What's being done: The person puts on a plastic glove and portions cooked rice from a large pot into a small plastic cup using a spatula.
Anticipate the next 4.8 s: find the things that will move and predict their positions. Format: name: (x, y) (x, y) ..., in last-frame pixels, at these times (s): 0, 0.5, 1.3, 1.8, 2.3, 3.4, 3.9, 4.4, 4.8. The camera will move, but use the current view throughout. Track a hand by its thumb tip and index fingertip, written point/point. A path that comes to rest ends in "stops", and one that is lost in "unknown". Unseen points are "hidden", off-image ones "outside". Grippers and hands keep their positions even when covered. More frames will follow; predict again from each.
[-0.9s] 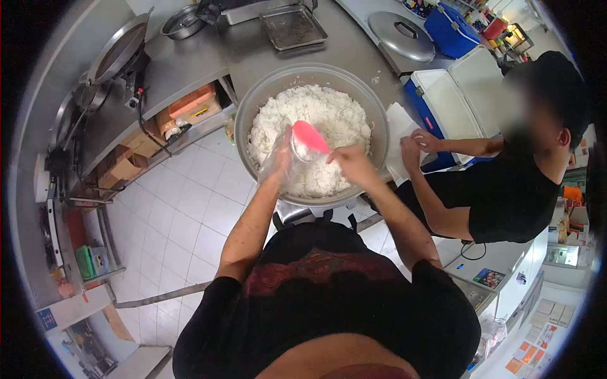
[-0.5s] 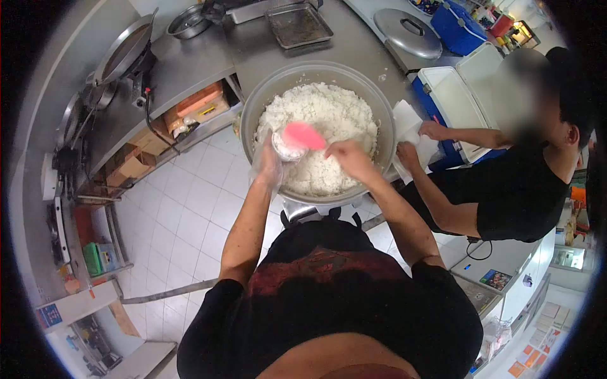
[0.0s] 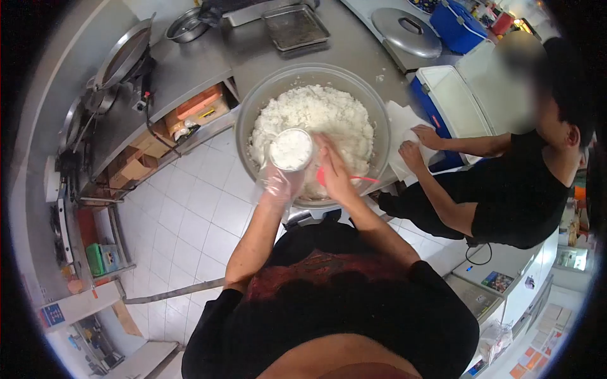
pink rice spatula: (340, 176) (340, 176) (340, 176) (340, 176) (326, 142) (323, 164) (314, 128) (334, 133) (311, 145)
small white plastic cup: (290, 151) (408, 160) (429, 116) (242, 169) (208, 193) (247, 160) (309, 148) (297, 144) (302, 151)
left hand: (266, 141)/(293, 134) (274, 157)/(268, 148) (296, 161)/(294, 155) (214, 167)/(240, 154) (192, 196)/(211, 183) (230, 154)/(234, 145) (299, 145)/(315, 140) (273, 139)/(297, 131) (281, 135)/(302, 133)
right hand: (318, 152)/(314, 135) (423, 155)/(402, 147) (428, 113)/(435, 108) (350, 161)/(352, 152) (337, 142)/(342, 141) (323, 162)/(326, 167) (334, 135)/(336, 130) (348, 150)/(342, 153) (332, 159)/(325, 163)

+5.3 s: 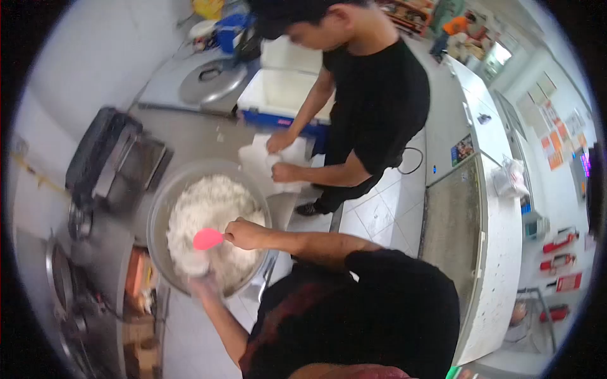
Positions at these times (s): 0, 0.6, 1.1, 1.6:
pink rice spatula: (213, 238) (226, 233) (236, 229) (236, 229)
small white plastic cup: (195, 261) (239, 222) (272, 155) (238, 185)
left hand: (190, 262)/(191, 252) (192, 254)/(184, 245) (192, 287)/(189, 281) (200, 258)/(208, 245)
right hand: (227, 238)/(227, 237) (246, 204)/(226, 214) (268, 160)/(273, 147) (241, 164)/(225, 168)

